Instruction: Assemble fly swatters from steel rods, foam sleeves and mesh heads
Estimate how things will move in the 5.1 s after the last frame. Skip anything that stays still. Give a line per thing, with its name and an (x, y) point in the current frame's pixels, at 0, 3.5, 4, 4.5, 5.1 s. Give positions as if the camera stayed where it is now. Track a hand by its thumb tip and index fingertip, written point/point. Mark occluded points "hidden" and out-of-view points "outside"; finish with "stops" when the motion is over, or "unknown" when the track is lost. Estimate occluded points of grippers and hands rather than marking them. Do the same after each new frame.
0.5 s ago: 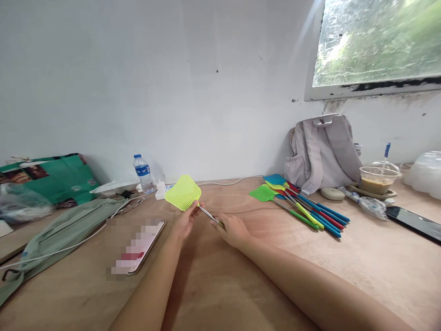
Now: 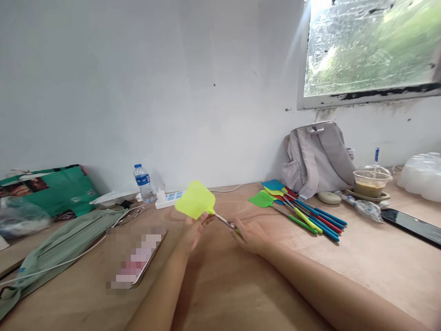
lime-green fly swatter: (211, 211) (273, 205) stops
left hand: (207, 212)/(205, 208) (208, 225)/(207, 224) (209, 225)/(208, 224) (210, 226)/(209, 226) (219, 233)/(222, 235)

